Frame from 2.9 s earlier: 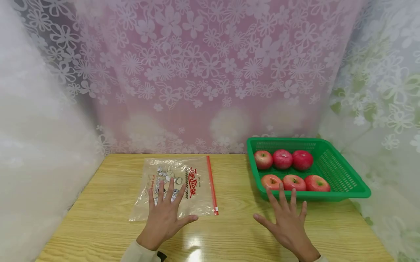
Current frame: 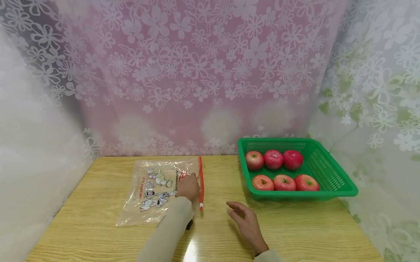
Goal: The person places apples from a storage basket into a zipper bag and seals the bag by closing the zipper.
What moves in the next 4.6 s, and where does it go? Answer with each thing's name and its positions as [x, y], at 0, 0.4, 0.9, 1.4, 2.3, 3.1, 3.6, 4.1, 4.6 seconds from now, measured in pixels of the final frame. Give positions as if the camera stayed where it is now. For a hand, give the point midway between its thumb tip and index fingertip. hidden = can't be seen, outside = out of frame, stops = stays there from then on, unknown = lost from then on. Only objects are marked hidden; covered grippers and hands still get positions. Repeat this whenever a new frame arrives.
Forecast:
clear plastic zipper bag with red zip: [163, 190] [158, 193] [157, 199] [158, 202] [157, 200] [156, 204] [157, 202] stops
left hand: [200, 182] [193, 184] [192, 185] [194, 189] [178, 174] [172, 167] [178, 172] [182, 176] [184, 177]
right hand: [232, 204] [225, 199] [208, 190] [202, 195] [203, 194] [203, 195] [204, 193] stops

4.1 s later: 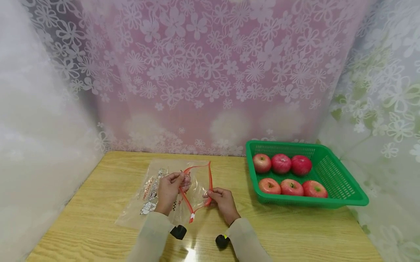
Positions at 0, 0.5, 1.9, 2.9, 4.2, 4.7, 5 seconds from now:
right hand: [211, 191] [211, 190] [223, 185] [260, 171] [295, 174] [300, 173] [304, 172]

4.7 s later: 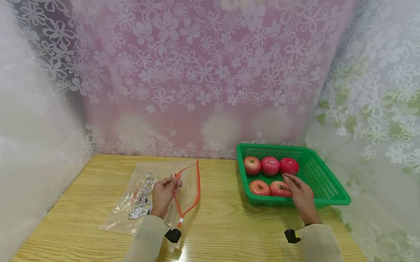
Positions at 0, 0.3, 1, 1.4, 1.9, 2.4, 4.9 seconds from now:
right hand: [288, 174] [293, 173] [300, 173] [304, 173] [305, 173] [304, 175] [302, 186]

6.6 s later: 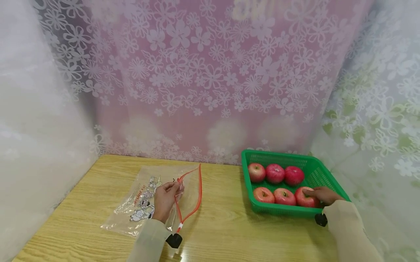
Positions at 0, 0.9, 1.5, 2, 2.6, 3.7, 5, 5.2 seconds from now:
red apple: [306, 197] [309, 191] [303, 188] [294, 187] [286, 190] [263, 191] [231, 193] [226, 194]
right hand: [310, 193] [314, 185] [309, 181] [301, 179] [292, 179] [269, 182] [237, 185] [232, 185]

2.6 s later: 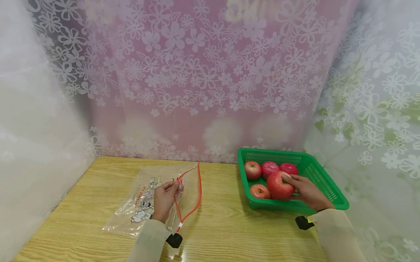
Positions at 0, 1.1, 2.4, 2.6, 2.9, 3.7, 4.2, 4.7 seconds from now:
clear plastic zipper bag with red zip: [156, 201] [157, 202] [158, 202] [158, 202] [161, 202] [163, 202] stops
red apple: [280, 186] [259, 187] [228, 190] [223, 191] [214, 192] [205, 194] [204, 196] [202, 199]
right hand: [287, 175] [265, 178] [233, 182] [229, 182] [219, 183] [210, 186] [208, 187] [206, 191]

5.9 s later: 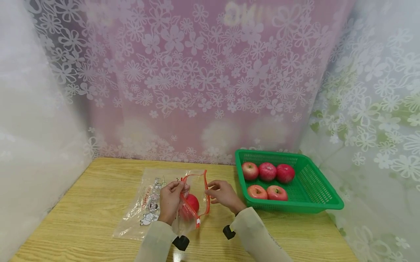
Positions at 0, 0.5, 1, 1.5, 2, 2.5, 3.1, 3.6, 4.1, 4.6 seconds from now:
clear plastic zipper bag with red zip: [165, 204] [165, 204] [165, 204] [164, 204] [165, 204] [164, 204] [166, 202] [174, 199] [183, 193] [185, 189]
left hand: [189, 182] [189, 182] [189, 182] [188, 182] [188, 182] [188, 182] [184, 181] [182, 177] [180, 172] [174, 166]
right hand: [210, 189] [211, 190] [212, 192] [211, 197] [209, 201] [209, 206] [210, 202] [213, 191] [216, 181] [216, 175]

